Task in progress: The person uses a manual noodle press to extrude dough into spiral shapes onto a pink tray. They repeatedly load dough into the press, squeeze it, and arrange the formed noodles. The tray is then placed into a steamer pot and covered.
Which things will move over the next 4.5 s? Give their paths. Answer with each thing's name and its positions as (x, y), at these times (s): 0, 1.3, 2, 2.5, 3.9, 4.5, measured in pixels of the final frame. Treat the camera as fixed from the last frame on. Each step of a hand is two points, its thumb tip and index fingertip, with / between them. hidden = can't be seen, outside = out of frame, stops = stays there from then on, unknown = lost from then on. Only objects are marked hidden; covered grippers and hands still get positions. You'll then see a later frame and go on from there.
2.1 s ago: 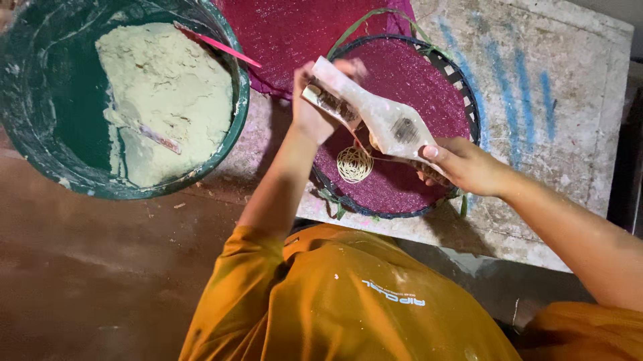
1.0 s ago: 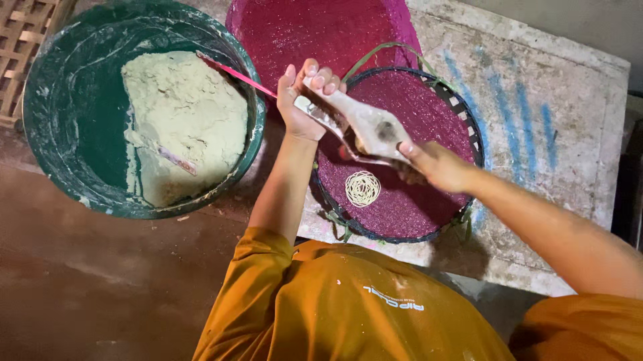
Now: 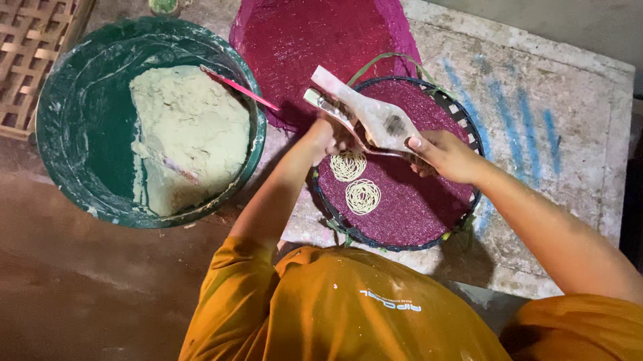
manual noodle press: (380, 125) (379, 98) (400, 93) (413, 100) (424, 78) (438, 60)
left hand: (342, 110)/(357, 118) (305, 39)/(325, 57) (354, 85)/(369, 92) (349, 64)/(369, 55) (384, 40)/(409, 73) (387, 97)/(391, 61)
right hand: (411, 138)/(410, 158) (406, 115)/(421, 139) (424, 110)/(425, 132) (441, 117)/(431, 143) (449, 94)/(451, 113) (452, 102)/(455, 98)

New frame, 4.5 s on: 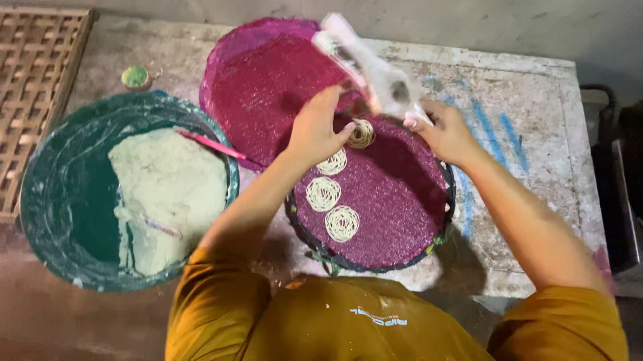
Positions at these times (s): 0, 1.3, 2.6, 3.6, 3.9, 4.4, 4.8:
manual noodle press: (384, 88) (100, 205) (81, 212) (134, 219) (108, 212) (77, 188) (66, 183)
dough-covered wooden spatula: (159, 227) hidden hidden (165, 204) (115, 206) (103, 169) (168, 155)
left hand: (347, 127)/(344, 95) (138, 246)/(133, 233) (102, 204)/(72, 200) (152, 218)/(140, 207) (127, 212)/(107, 195) (99, 197)/(51, 181) (96, 183)/(58, 171)
right hand: (403, 122)/(408, 118) (93, 160)/(6, 148) (203, 205)/(197, 199) (169, 214)/(161, 212) (121, 193)/(112, 191) (129, 188)/(94, 173) (178, 167)/(164, 152)

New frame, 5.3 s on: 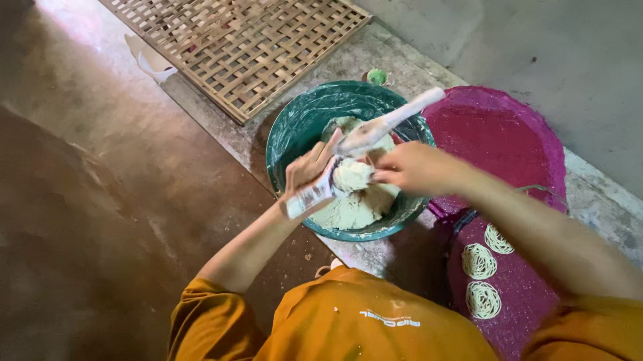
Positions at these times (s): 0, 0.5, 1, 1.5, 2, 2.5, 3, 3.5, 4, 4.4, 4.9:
manual noodle press: (344, 170) (318, 176) (306, 173) (293, 156) (308, 138) (315, 124) (355, 159) (505, 359) outside outside (560, 359)
pink mesh tray with black rim: (522, 281) (522, 281) (522, 281) (522, 281) (522, 281) (522, 281) (522, 281) (522, 281) (522, 281) (506, 293) (532, 304)
dough-covered wooden spatula: (364, 176) (354, 179) (351, 182) (364, 155) (359, 153) (358, 139) (341, 168) (326, 195) stops
left hand: (337, 167)/(334, 141) (332, 193)/(326, 154) (325, 185)/(322, 153) (314, 161)/(306, 141) (319, 145)/(295, 111) (299, 114)/(303, 89) (351, 192)/(352, 174) outside/(491, 338) (520, 358)/(528, 330) (429, 289)/(425, 252) (497, 243)/(531, 242)
right hand: (374, 183)/(377, 182) (415, 186)/(404, 177) (411, 191)/(405, 188) (398, 178)/(390, 161) (373, 179)/(369, 159) (385, 159)/(374, 147) (414, 176)/(406, 127) outside outside outside outside

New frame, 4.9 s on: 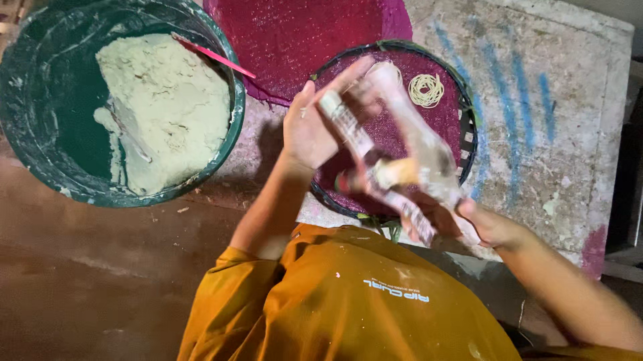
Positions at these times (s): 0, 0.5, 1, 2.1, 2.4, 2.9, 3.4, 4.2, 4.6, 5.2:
manual noodle press: (407, 168) (392, 146) (385, 143) (409, 136) (411, 156) (412, 116) (415, 105) (433, 142) (436, 126) (457, 113)
left hand: (313, 91)/(352, 70) (308, 100)/(317, 78) (302, 79)/(319, 80) (335, 170)/(334, 130) (322, 75)/(369, 65) (332, 48)/(347, 57) (342, 33)/(358, 41) (362, 58)/(404, 57) (380, 34)/(396, 58) (400, 24)/(414, 48)
right hand: (465, 207)/(407, 207) (447, 166)/(422, 188) (427, 165)/(415, 195) (447, 164)/(421, 171) (453, 169)/(430, 195) (444, 137)/(439, 165) (449, 127)/(445, 155) (476, 159)/(448, 187) (467, 146)/(461, 177) (483, 138)/(483, 168)

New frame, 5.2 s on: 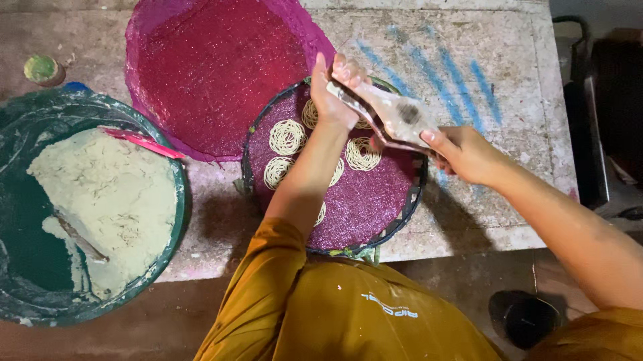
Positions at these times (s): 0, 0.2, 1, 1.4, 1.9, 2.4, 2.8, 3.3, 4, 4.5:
manual noodle press: (396, 118) (395, 117) (378, 194) (366, 184) (373, 173) (374, 152) (351, 201) (278, 359) outside outside
left hand: (317, 50)/(336, 69) (324, 58)/(352, 71) (293, 127)/(321, 137) (283, 126)/(303, 148) (292, 121)/(311, 142) (327, 148)/(339, 146) (351, 215)/(357, 182) (263, 333)/(264, 320) (30, 260)/(25, 250) outside
right hand: (427, 135)/(437, 161) (423, 135)/(429, 157) (416, 197)/(415, 228) (396, 194)/(405, 212) (404, 186)/(410, 192) (408, 173)/(410, 183) (397, 235)/(399, 203) outside/(333, 326) (15, 208)/outside (98, 175)/(101, 171)

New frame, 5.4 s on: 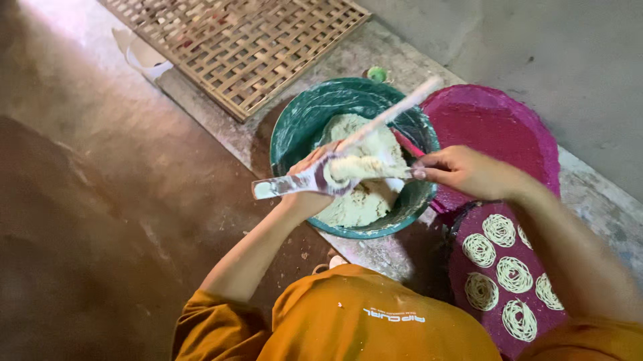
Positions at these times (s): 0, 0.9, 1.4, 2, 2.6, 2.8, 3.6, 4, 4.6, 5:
manual noodle press: (337, 170) (319, 142) (325, 153) (330, 180) (302, 160) (300, 147) (495, 285) outside outside outside
pink mesh tray with black rim: (522, 276) (522, 276) (522, 276) (522, 276) (522, 276) (522, 276) (522, 276) (522, 276) (500, 287) (482, 278)
dough-covered wooden spatula: (387, 171) (348, 206) (373, 174) (367, 182) (356, 161) (331, 177) (315, 181) stops
left hand: (351, 180)/(344, 147) (334, 157)/(308, 116) (336, 156)/(309, 118) (344, 190)/(344, 168) (317, 167)/(309, 139) (310, 159)/(289, 126) (455, 304)/(464, 273) outside (438, 305)/(423, 265) (437, 225)/(447, 207)
right hand: (415, 175)/(408, 176) (381, 217)/(369, 192) (402, 193)/(393, 178) (420, 194)/(410, 187) (389, 182)/(376, 165) (354, 198)/(343, 183) outside/(576, 218) outside outside outside

